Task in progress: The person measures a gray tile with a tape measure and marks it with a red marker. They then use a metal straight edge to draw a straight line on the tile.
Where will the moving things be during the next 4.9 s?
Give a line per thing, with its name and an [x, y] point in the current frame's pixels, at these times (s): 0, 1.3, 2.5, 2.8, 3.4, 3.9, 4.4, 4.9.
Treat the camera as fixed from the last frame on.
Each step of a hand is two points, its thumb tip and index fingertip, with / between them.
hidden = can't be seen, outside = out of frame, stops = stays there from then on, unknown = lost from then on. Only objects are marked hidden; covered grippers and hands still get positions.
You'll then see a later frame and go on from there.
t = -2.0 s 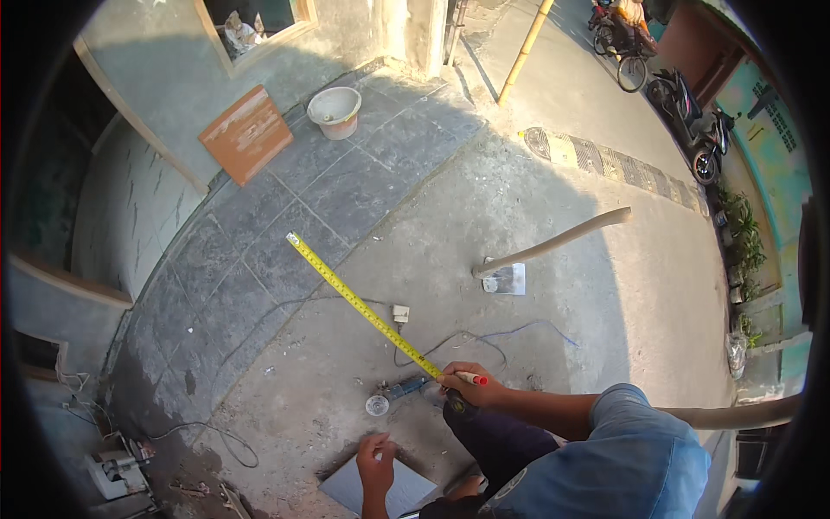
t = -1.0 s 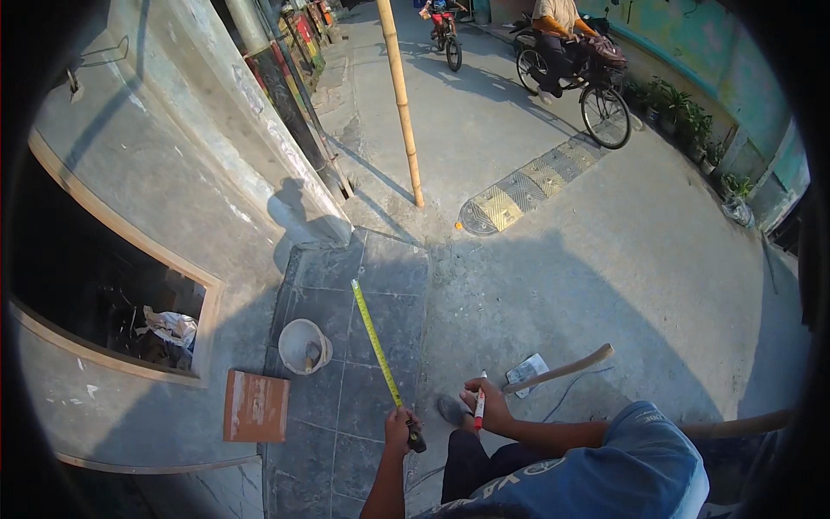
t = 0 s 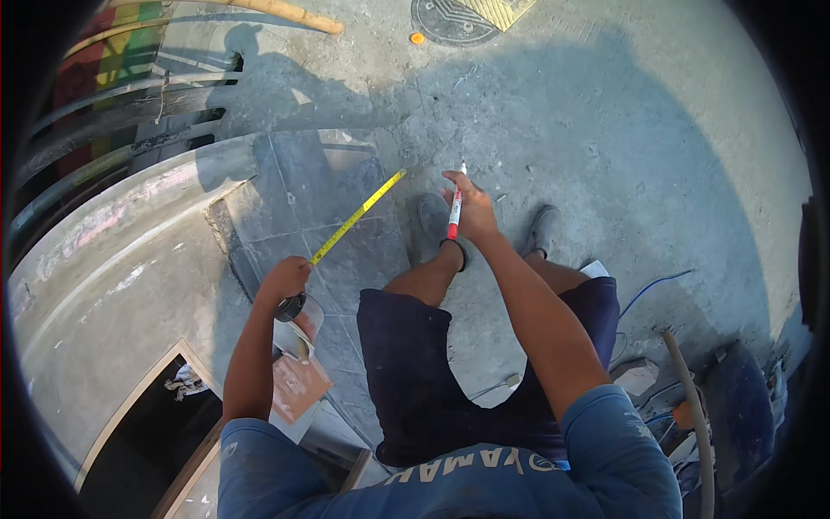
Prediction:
tape measure with yellow blade: [290, 306] [282, 234] stops
white-barreled red marker: [456, 205] [388, 177] stops
red marker cap: [451, 231] [376, 189] stops
left hand: [310, 267]/[303, 277] [311, 208]/[301, 220] stops
right hand: [442, 191]/[448, 174] [376, 175]/[391, 162] stops

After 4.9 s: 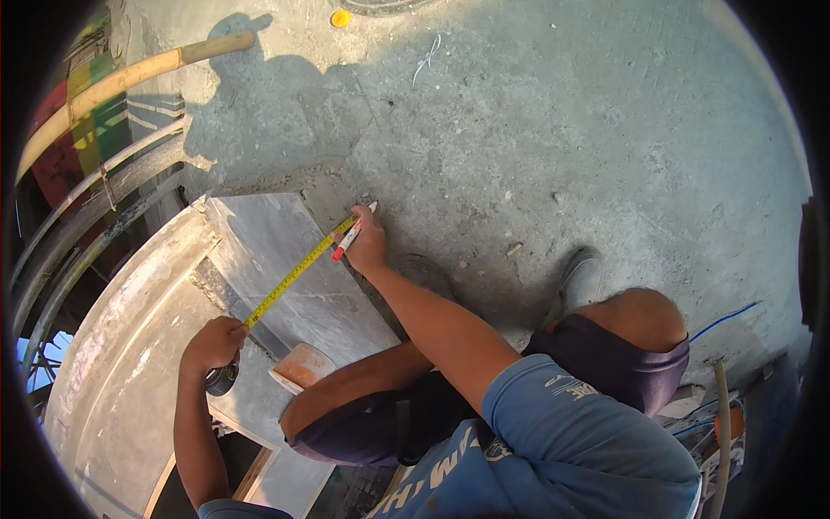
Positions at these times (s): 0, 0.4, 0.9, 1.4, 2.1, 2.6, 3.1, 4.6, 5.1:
tape measure with yellow blade: [222, 378] [217, 447] outside hidden outside outside outside outside hidden
white-barreled red marker: [353, 232] [407, 161] hidden hidden hidden hidden hidden [618, 517] outside
red marker cap: [338, 253] [377, 204] hidden hidden hidden hidden outside [617, 517] outside
left hand: [245, 330]/[238, 349] [209, 331]/[213, 328] outside unknown
right hand: [335, 236]/[354, 210] [358, 154]/[409, 115] unknown

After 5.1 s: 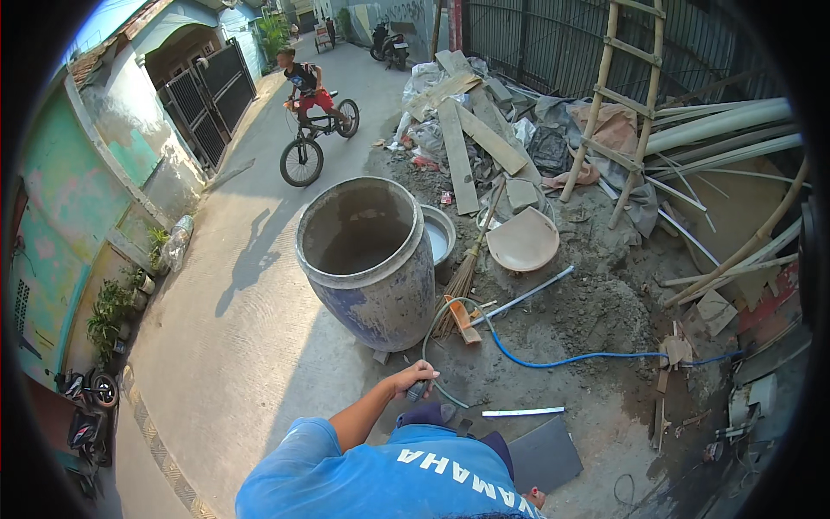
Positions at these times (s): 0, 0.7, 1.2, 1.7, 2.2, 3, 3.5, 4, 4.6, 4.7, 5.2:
tape measure with yellow blade: [416, 389] [492, 403] [492, 404] [501, 405] [520, 399] [536, 383] [541, 381] [539, 381] [539, 383] [540, 384] [516, 384]
white-barreled red marker: [557, 445] [521, 417] [510, 408] [517, 403] [535, 414] [549, 406] [551, 404] [549, 405] [547, 406] [548, 407] [520, 401]
red marker cap: [559, 450] [524, 429] [515, 420] [522, 418] [528, 428] [532, 430] [526, 431] [530, 431] [518, 428] [518, 428] [487, 406]
left hand: [439, 374]/[433, 374] [512, 376]/[508, 376] [506, 374]/[498, 372] [516, 380]/[510, 379] [518, 382]/[516, 382] [526, 369]/[531, 365] [526, 368]/[530, 365] [532, 364]/[534, 361] [530, 368]/[533, 363] [528, 369]/[531, 367] [518, 375]/[531, 367]
right hand: [533, 485]/[533, 484] [516, 408]/[518, 399] [504, 403]/[506, 391] [507, 400]/[515, 389] [507, 410]/[535, 391] [513, 401]/[558, 371] [511, 399]/[560, 369] [514, 399]/[560, 371] [506, 398]/[560, 373] [507, 399]/[560, 374] [491, 391]/[539, 381]

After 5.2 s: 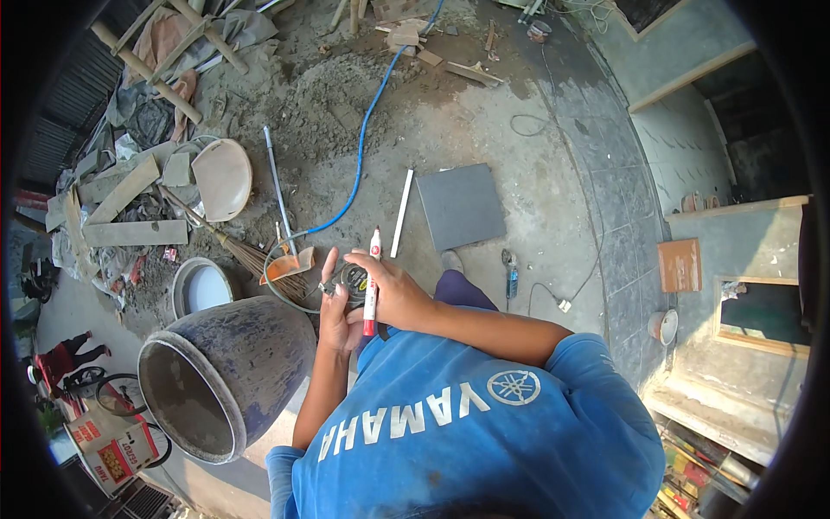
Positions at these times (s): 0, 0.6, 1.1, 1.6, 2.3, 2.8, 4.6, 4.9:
tape measure with yellow blade: [350, 284] [390, 289] [410, 279] [421, 266] [430, 261] [426, 261] hidden [398, 304]
white-barreled red marker: [372, 283] [458, 254] [462, 249] [464, 229] [503, 235] [455, 277] hidden [426, 313]
red marker cap: [370, 327] [430, 285] [435, 285] [441, 268] [426, 226] [429, 221] hidden [424, 274]
left hand: [337, 286]/[336, 253] [404, 280]/[399, 291] [435, 287]/[429, 284] [442, 274]/[436, 281] [422, 222]/[437, 232] [420, 216]/[442, 226] [402, 246]/[414, 248] [405, 266]/[414, 274]
right hand: [352, 316]/[353, 256] [441, 253]/[456, 242] [449, 248]/[463, 247] [441, 222]/[464, 232] [479, 241]/[488, 223] [426, 299]/[438, 273] [386, 252]/[391, 239] [402, 295]/[408, 259]

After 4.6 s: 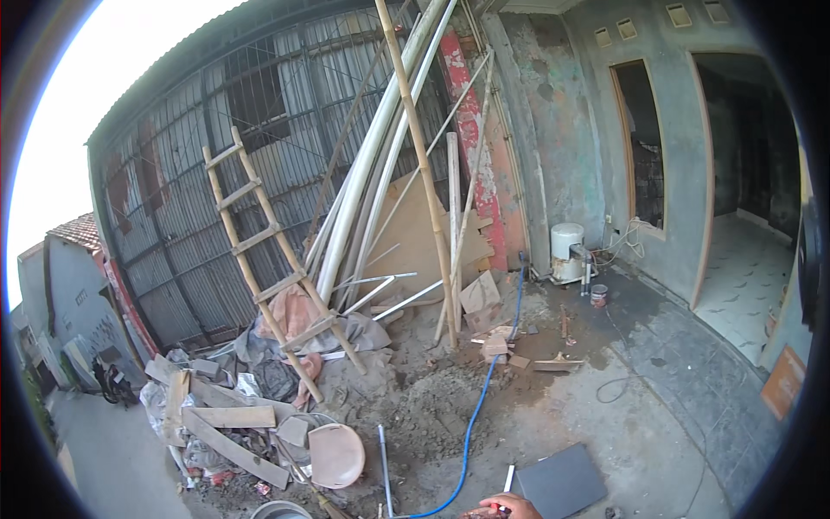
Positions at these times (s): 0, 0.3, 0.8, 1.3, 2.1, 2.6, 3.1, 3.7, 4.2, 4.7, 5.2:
tape measure with yellow blade: hidden outside outside outside [585, 460] [557, 465] [548, 501] [515, 507] [528, 507] [474, 510] [509, 514]
white-barreled red marker: hidden outside outside outside [609, 430] [586, 439] [568, 489] [555, 494] [534, 503] [473, 515] outside
red marker cap: hidden [498, 518] outside [548, 492] [616, 408] [598, 416] [561, 479] [546, 488] [527, 497] [467, 505] [501, 510]
left hand: [491, 510]/[501, 512] outside outside [492, 503]/[506, 513] [607, 455]/[599, 454] [572, 464]/[567, 455] [548, 494]/[543, 494] [520, 504]/[517, 499] [531, 498]/[533, 497] [476, 503]/[473, 506] [510, 506]/[511, 508]
right hand: [478, 515]/[483, 507] outside/[488, 511] outside/[497, 512] [537, 510]/[537, 483] [607, 415]/[610, 402] [586, 426]/[594, 411] [556, 483]/[557, 481] [551, 494]/[548, 489] [536, 507]/[536, 501] [544, 515]/[545, 511] [549, 510]/[551, 507]

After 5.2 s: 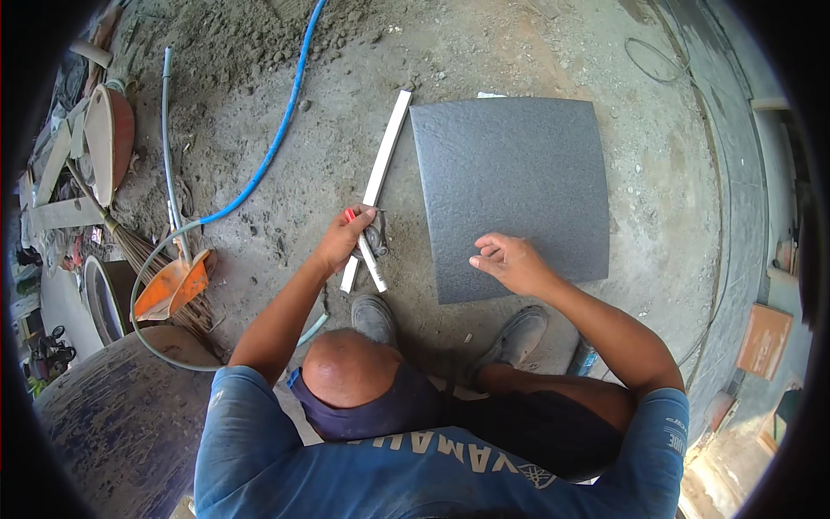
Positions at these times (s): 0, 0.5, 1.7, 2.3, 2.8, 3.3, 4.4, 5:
tape measure with yellow blade: [372, 234] [430, 246] [399, 182] [486, 222] [486, 276] [546, 279] [539, 295] [546, 230]
white-barreled red marker: [367, 252] [431, 246] [607, 219] [562, 224] [498, 269] [558, 273] [548, 287] [544, 223]
red marker cap: [351, 217] [410, 227] [609, 204] [553, 215] [489, 265] [550, 270] [536, 283] [529, 220]
square gray tile: [514, 195] [514, 195] [496, 186] [519, 184] stops
left hand: [373, 211]/[378, 216] [438, 226]/[437, 211] [424, 165]/[417, 164] [487, 189]/[475, 184] [445, 243]/[440, 250] [429, 270]/[420, 276] [425, 263]/[418, 268] [439, 199]/[428, 202]
right hand: [474, 262]/[481, 246] [434, 276]/[456, 252] [592, 223]/[598, 221] [529, 252]/[547, 193] [481, 301]/[486, 252] [549, 298]/[544, 261] [544, 318]/[532, 279] [547, 252]/[522, 211]

